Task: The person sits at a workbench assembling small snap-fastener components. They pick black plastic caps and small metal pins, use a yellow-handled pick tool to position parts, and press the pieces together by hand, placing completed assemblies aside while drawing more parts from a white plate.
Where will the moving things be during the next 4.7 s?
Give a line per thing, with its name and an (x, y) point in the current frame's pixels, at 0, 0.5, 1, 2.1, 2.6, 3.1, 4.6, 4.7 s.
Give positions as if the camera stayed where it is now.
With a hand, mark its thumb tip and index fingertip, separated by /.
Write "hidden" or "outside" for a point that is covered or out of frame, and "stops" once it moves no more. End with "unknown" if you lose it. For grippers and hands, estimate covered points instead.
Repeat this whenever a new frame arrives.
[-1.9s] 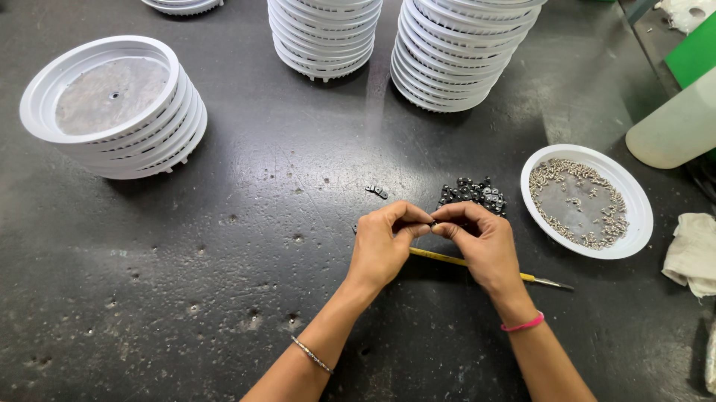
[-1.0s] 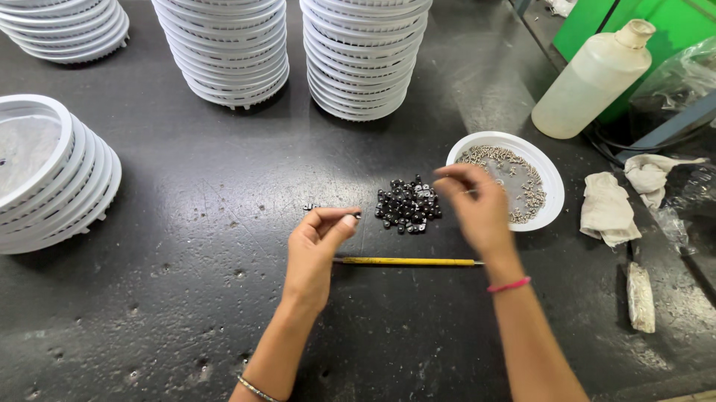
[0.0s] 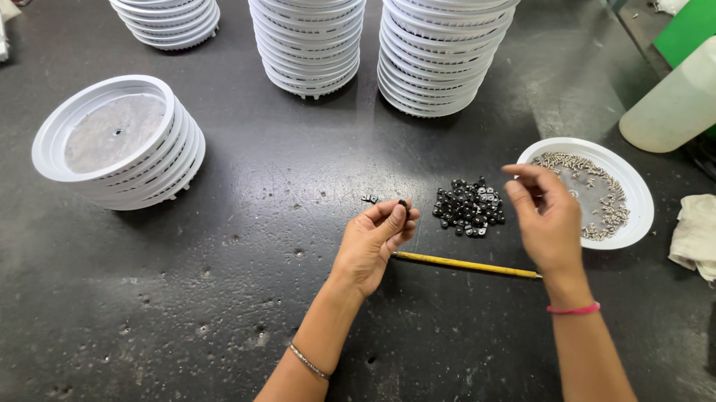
yellow-handled pick tool: (470, 266) (470, 266) (470, 266) (470, 266) (470, 266) (470, 266) (471, 247) (471, 245)
small black plastic fastener piece: (403, 205) (392, 212) (409, 216) (429, 228) (427, 238) (434, 227) (366, 204) (366, 204)
left hand: (399, 208)/(407, 207) (392, 212)/(396, 211) (404, 217)/(413, 214) (424, 233)/(422, 232) (424, 241)/(421, 239) (431, 244)/(428, 223) (362, 205)/(368, 197) (363, 205)/(369, 197)
right hand: (511, 184)/(509, 177) (480, 197)/(481, 189) (465, 203)/(464, 196) (438, 232)/(439, 225) (443, 239)/(432, 231) (443, 227)/(439, 223) (430, 236)/(432, 226) (430, 236)/(433, 225)

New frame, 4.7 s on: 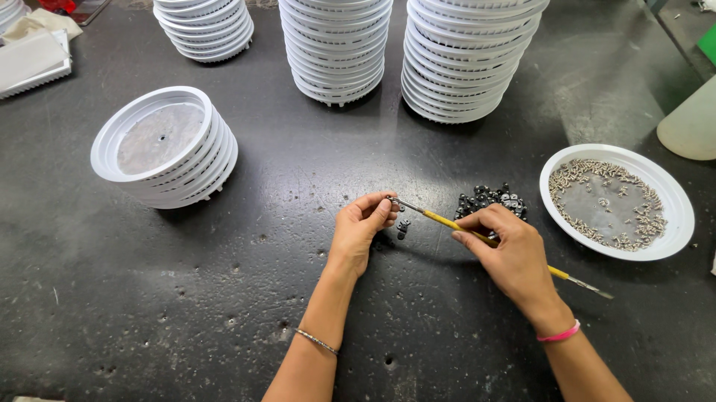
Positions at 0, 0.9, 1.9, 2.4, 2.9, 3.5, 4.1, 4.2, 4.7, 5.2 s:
yellow-handled pick tool: (499, 246) (487, 254) (486, 250) (488, 248) (487, 250) (487, 253) (486, 257) (486, 257) (486, 256) (486, 262)
small black plastic fastener piece: (392, 201) (387, 212) (389, 214) stops
left hand: (388, 202)/(395, 194) (383, 213)/(387, 207) stops
right hand: (456, 235)/(460, 224) (451, 236)/(448, 232) (452, 239)/(454, 233) (452, 239)/(456, 232) (449, 241)/(455, 233) (451, 239)/(450, 235) (449, 238)/(447, 238) (442, 245)/(449, 236) (442, 245)/(448, 236) (450, 242)/(446, 244)

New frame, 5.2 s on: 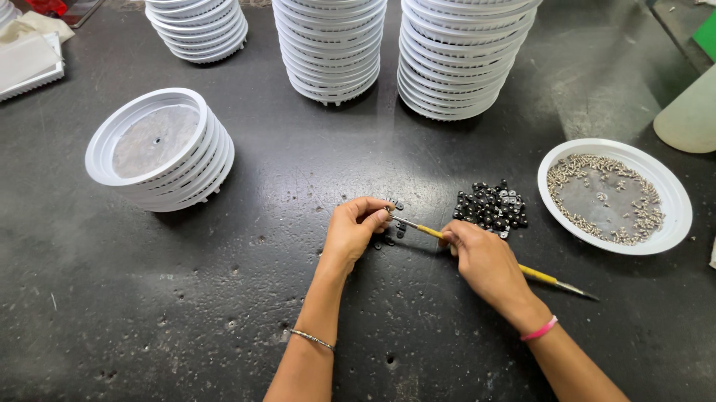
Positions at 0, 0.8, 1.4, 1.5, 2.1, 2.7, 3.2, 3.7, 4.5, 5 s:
yellow-handled pick tool: (488, 255) (484, 278) stops
white plate of metal pins: (615, 197) (615, 197) (615, 197) (615, 197) (615, 197) (615, 197) (615, 197) (615, 197) (596, 190) (591, 191)
small black plastic fastener piece: (389, 213) (425, 238) hidden hidden hidden hidden hidden hidden hidden hidden
pile of black plastic caps: (490, 208) (490, 208) (490, 208) (490, 208) (485, 198) (463, 175) (465, 181) stops
left hand: (386, 212)/(392, 205) (422, 235)/(428, 213) (378, 196)/(376, 192) (377, 195)/(374, 193) (392, 189)/(390, 186) (386, 182)/(385, 180) (380, 184)/(381, 182) (377, 190)/(377, 188) (376, 203)/(375, 198) (377, 202)/(377, 198)
right hand: (452, 235)/(448, 236) (434, 239)/(429, 233) (528, 186)/(526, 178) (522, 187)/(523, 180) (454, 213)/(485, 166) (445, 179)/(467, 147) (429, 222)/(402, 207) (615, 140)/(601, 135) (648, 198)/(669, 184) (657, 193)/(665, 183)

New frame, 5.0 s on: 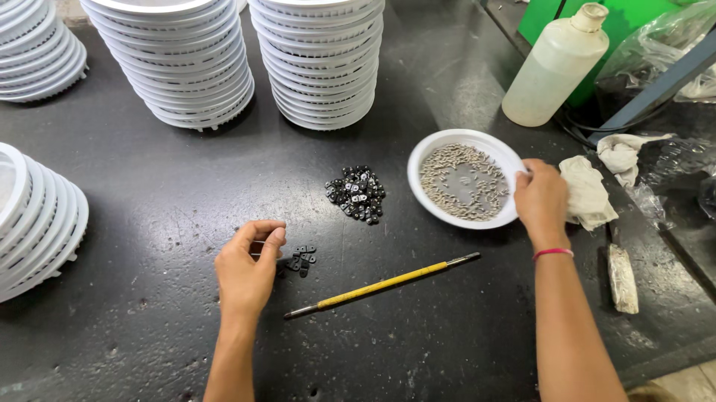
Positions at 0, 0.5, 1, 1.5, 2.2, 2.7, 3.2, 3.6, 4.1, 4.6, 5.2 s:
small black plastic fastener piece: hidden hidden hidden hidden hidden (306, 243) (354, 239) (359, 237) (362, 243) (352, 232) (330, 226)
left hand: (280, 231)/(280, 226) (274, 230)/(275, 226) (271, 229)/(271, 224) (272, 223)/(271, 220) (307, 252)/(298, 249) (304, 249)/(298, 245) (349, 246)/(350, 236) (354, 246)/(351, 238) (356, 249)/(353, 241) (348, 243)/(345, 236) (332, 233)/(330, 227)
right hand: (518, 170)/(523, 161) (517, 173)/(521, 165) (455, 179)/(455, 169) (459, 174)/(458, 173) (390, 209)/(387, 203) (359, 241)/(359, 236) (361, 241)/(364, 234) (363, 240)/(367, 232) (372, 237)/(364, 234) (379, 216)/(374, 208) (434, 199)/(431, 191)

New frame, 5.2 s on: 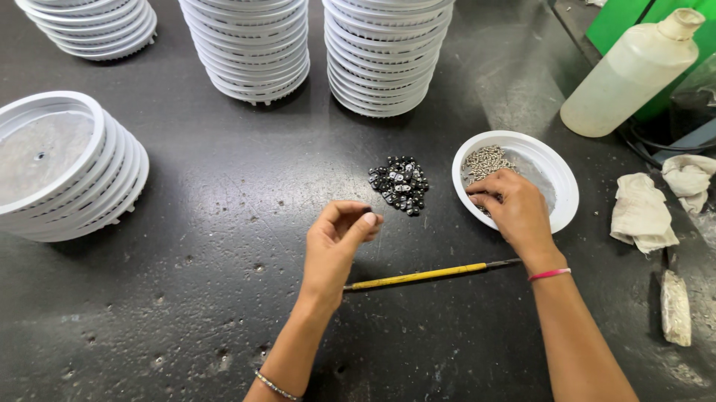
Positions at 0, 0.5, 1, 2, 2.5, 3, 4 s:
small black plastic fastener piece: (368, 211) (385, 219) (389, 223) (389, 222) (393, 227) (393, 227) (398, 235)
left hand: (370, 218)/(368, 212) (383, 228)/(382, 220) (387, 231)/(385, 228) (386, 229)/(383, 225) (388, 234)/(386, 230) (388, 235)/(386, 232) (394, 243)/(390, 240)
right hand: (473, 199)/(472, 190) (450, 188)/(452, 181) (398, 228)/(399, 217) (400, 229)/(400, 221) (399, 232)/(401, 224) (399, 232)/(401, 225) (413, 232)/(399, 229)

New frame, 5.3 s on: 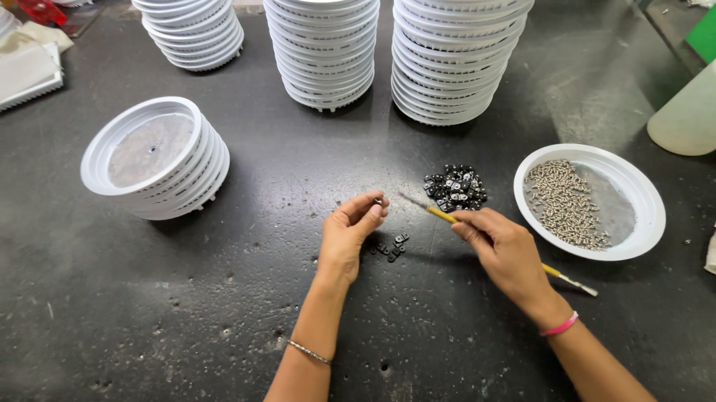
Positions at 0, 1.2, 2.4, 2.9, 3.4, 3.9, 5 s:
small black plastic fastener piece: (379, 202) (389, 210) (394, 217) stops
left hand: (379, 210)/(379, 194) (388, 214)/(389, 204) (395, 222)/(396, 211) stops
right hand: (456, 227)/(453, 214) (450, 240)/(450, 228) (455, 232)/(458, 231) (455, 231)/(459, 225) (453, 236)/(458, 227) (454, 235)/(462, 227) (459, 230)/(457, 229)

